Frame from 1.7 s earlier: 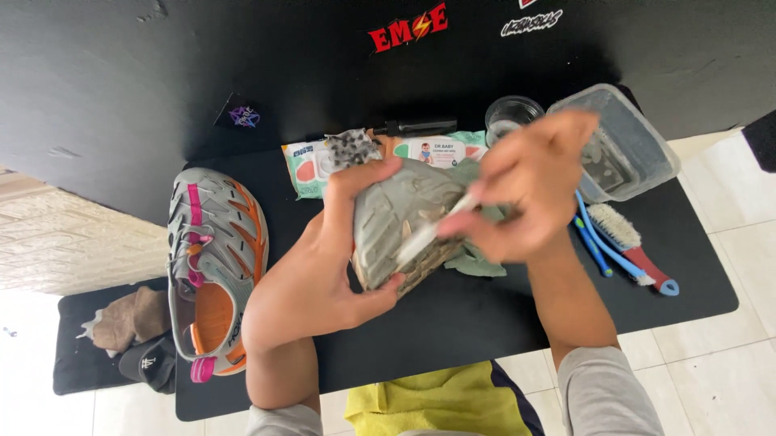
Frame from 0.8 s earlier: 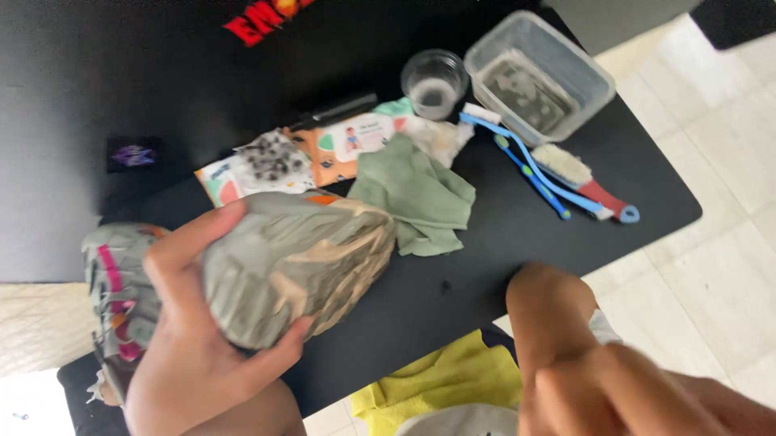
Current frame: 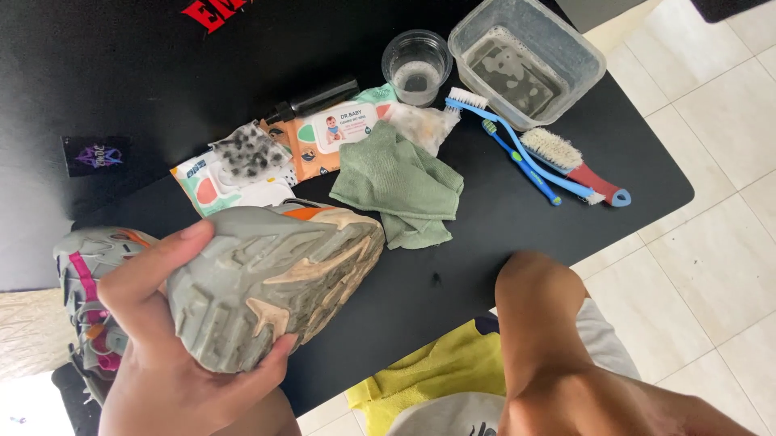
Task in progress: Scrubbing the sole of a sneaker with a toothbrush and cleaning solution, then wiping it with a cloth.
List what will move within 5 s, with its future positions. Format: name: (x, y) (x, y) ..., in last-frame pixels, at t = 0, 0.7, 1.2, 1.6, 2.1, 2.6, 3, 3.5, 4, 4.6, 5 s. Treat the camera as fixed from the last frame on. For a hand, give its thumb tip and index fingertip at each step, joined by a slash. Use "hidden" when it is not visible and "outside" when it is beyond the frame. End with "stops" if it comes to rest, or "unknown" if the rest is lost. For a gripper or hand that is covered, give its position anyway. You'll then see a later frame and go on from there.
gray and orange sneaker: (274, 279) (265, 284) (240, 259) (229, 270) (266, 264) stops
white toothbrush: hidden hidden (432, 65) outside (321, 211) (334, 181) (316, 251) (333, 186) (335, 223) (328, 256) (322, 234)
left hand: (289, 346)/(181, 238) (284, 346)/(171, 240) (256, 304)/(128, 195) (259, 314)/(130, 199) (308, 329)/(185, 203) (307, 321)/(179, 204) (313, 323)/(192, 205) (310, 328)/(185, 207) (310, 332)/(199, 208) (312, 333)/(192, 213) (325, 342)/(177, 214)
right hand: (603, 226)/(641, 252) (520, 229)/(539, 242) (468, 56)/(451, 54) (468, 24)/outside (310, 211)/(336, 175) (328, 160)/(337, 200) (329, 190)/(330, 240) (329, 149)/(336, 200) (332, 199)/(341, 225) (346, 181)/(348, 194) (310, 211)/(341, 215)

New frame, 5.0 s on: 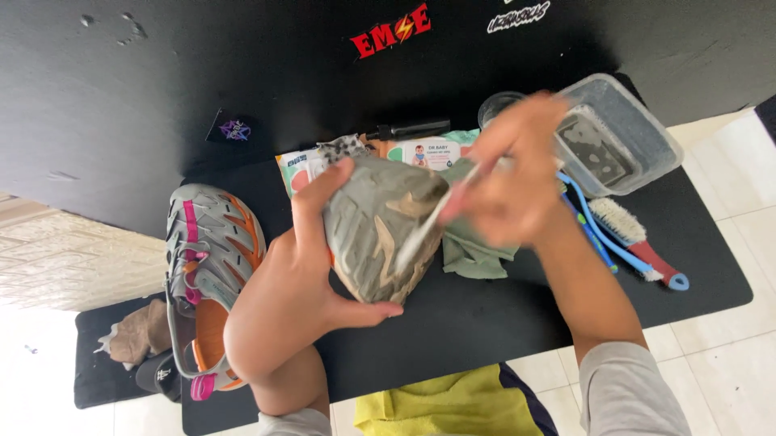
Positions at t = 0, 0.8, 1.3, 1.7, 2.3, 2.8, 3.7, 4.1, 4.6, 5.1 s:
gray and orange sneaker: (383, 228) (382, 231) (376, 232) (373, 230) (364, 229) (367, 234) (363, 231) (351, 222) stops
white toothbrush: (439, 214) (442, 204) (431, 221) (439, 203) (426, 211) (450, 185) (450, 172) (418, 180) (401, 204) (413, 178)
left hand: (406, 310)/(338, 171) (394, 303)/(337, 173) (386, 303)/(326, 172) (385, 302)/(324, 174) (378, 299)/(314, 170) (379, 304)/(315, 176) (376, 302)/(306, 175) (385, 291)/(286, 165) (389, 288)/(279, 169) (388, 287)/(276, 176)
right hand: (437, 194)/(458, 203) (466, 186)/(452, 200) (434, 186)/(444, 216) (444, 169)/(449, 203) (422, 189)/(446, 204) (447, 160)/(462, 182) (449, 149)/(468, 164) (420, 173)/(431, 159) (401, 197)/(413, 181) (412, 174)/(421, 165)

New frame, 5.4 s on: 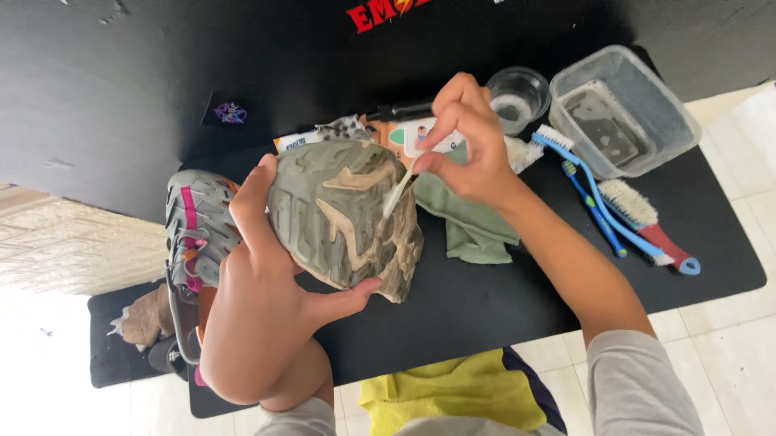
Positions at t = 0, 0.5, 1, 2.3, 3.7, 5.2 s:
white toothbrush: (409, 174) (399, 187) (404, 192) (398, 216) (438, 156) (408, 184)
left hand: (388, 283)/(270, 168) (386, 281)/(269, 164) (387, 287)/(271, 170) (387, 293)/(284, 174) (386, 295)/(287, 171) (386, 287)/(269, 174)
right hand: (407, 167)/(422, 154) (403, 173)/(417, 165) (410, 166)/(419, 186) (404, 190)/(423, 198) (437, 142)/(453, 144) (417, 165)/(424, 176)

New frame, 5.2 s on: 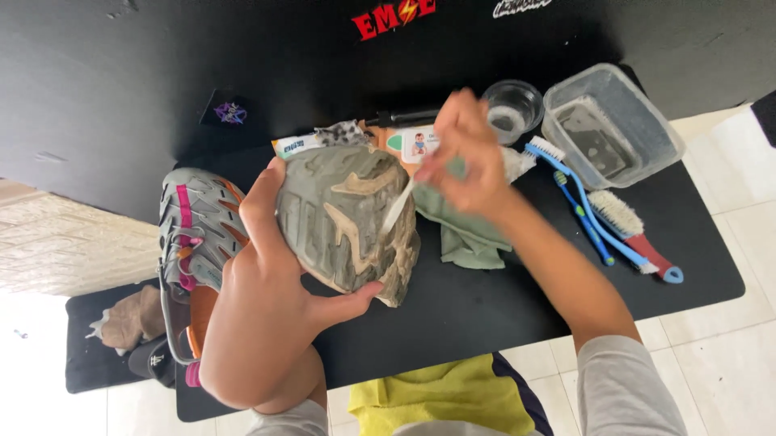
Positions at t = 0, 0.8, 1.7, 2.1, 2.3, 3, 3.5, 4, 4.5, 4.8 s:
gray and orange sneaker: (348, 219) (355, 225) (355, 218) (348, 217) (361, 226) (364, 215) (359, 212) (359, 211) (371, 203) (364, 208)
white toothbrush: (411, 187) hidden (408, 207) hidden hidden (543, 76) (530, 126) stops
green cloth: (467, 230) (467, 230) (467, 230) (467, 230) (467, 230) (467, 230) (467, 230) (499, 205) (439, 215) (428, 240)
left hand: (387, 287)/(276, 172) (388, 298)/(290, 174) (395, 292)/(283, 175) (388, 286)/(274, 173) (393, 297)/(294, 175) (379, 289)/(302, 155) (285, 201)/(307, 133) (285, 160)/(318, 126) (372, 182)/(342, 143) (376, 181)/(326, 142)
right hand: (419, 169)/(426, 179) (424, 186)/(441, 191) (414, 193)/(427, 205) (415, 162)/(425, 174) (413, 172)/(436, 187) (556, 85)/(561, 74) (460, 167)/(485, 135) (499, 184)/(532, 175) (391, 271)/(415, 242) (403, 235)/(417, 219)

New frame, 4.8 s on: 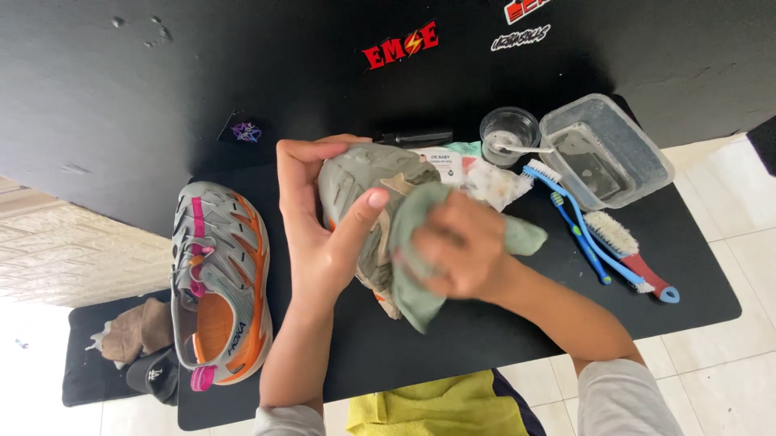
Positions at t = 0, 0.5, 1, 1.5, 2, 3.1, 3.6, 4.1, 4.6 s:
gray and orange sneaker: (373, 216) (394, 216) (394, 201) (389, 204) (402, 218) (437, 224) (381, 209) (371, 214) (370, 219)
green cloth: (430, 248) (514, 212) (423, 273) (426, 254) (439, 266) (531, 209) (421, 246) (430, 238) (423, 253)
left hand: (386, 191)/(341, 157) (388, 203)/(357, 148) (369, 209)/(373, 154) (341, 260)/(383, 166) (342, 277)/(389, 180) (486, 254)/(401, 156) (384, 200)/(341, 118) (374, 207)/(318, 147) (361, 205)/(307, 149)
right hand: (407, 245)/(421, 231) (526, 178)/(523, 143) (393, 258)/(403, 238) (415, 267)/(409, 240) (434, 283)/(414, 259) (515, 160)/(527, 133) (416, 250)/(408, 215) (425, 249)/(414, 213) (432, 261)/(414, 221)

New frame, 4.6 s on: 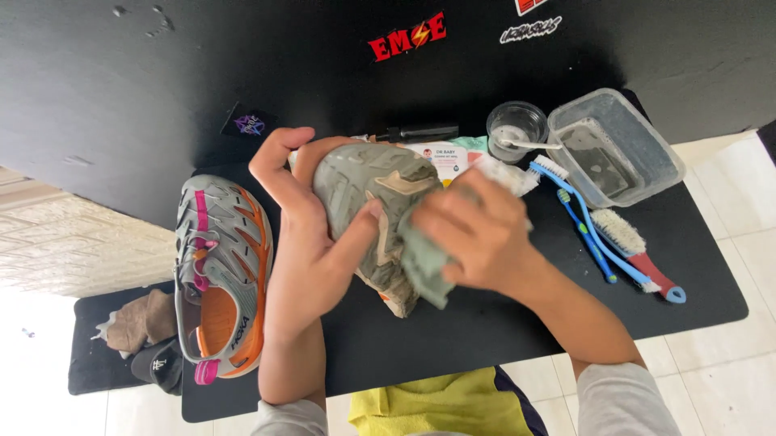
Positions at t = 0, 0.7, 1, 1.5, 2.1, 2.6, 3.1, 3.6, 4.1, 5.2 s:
gray and orange sneaker: (376, 218) (368, 224) (370, 224) (378, 220) (407, 228) (414, 205) (393, 205) (461, 335) (464, 335) (396, 316)
green cloth: (429, 252) (446, 252) (423, 253) (451, 306) (482, 301) stops
blue and green toothbrush: (587, 236) (587, 236) (587, 236) (587, 236) (569, 210) (553, 216) (572, 125) (502, 139) (543, 120) (461, 231)
left hand: (367, 204)/(312, 146) (355, 208)/(305, 147) (361, 215)/(311, 156) (349, 206)/(306, 148) (382, 216)/(327, 148) (399, 216)/(364, 129) (377, 235)/(344, 156) (470, 272)/(478, 246) (473, 271)/(470, 238) (412, 236)/(400, 224)
right hand: (438, 261)/(420, 219) (457, 229)/(427, 209) (430, 251)/(420, 216) (428, 307)/(415, 253) (577, 237)/(580, 245) (565, 227)/(570, 229) (577, 154)/(576, 127) (542, 137)/(531, 143) (557, 106)/(546, 127) (448, 209)/(465, 224)

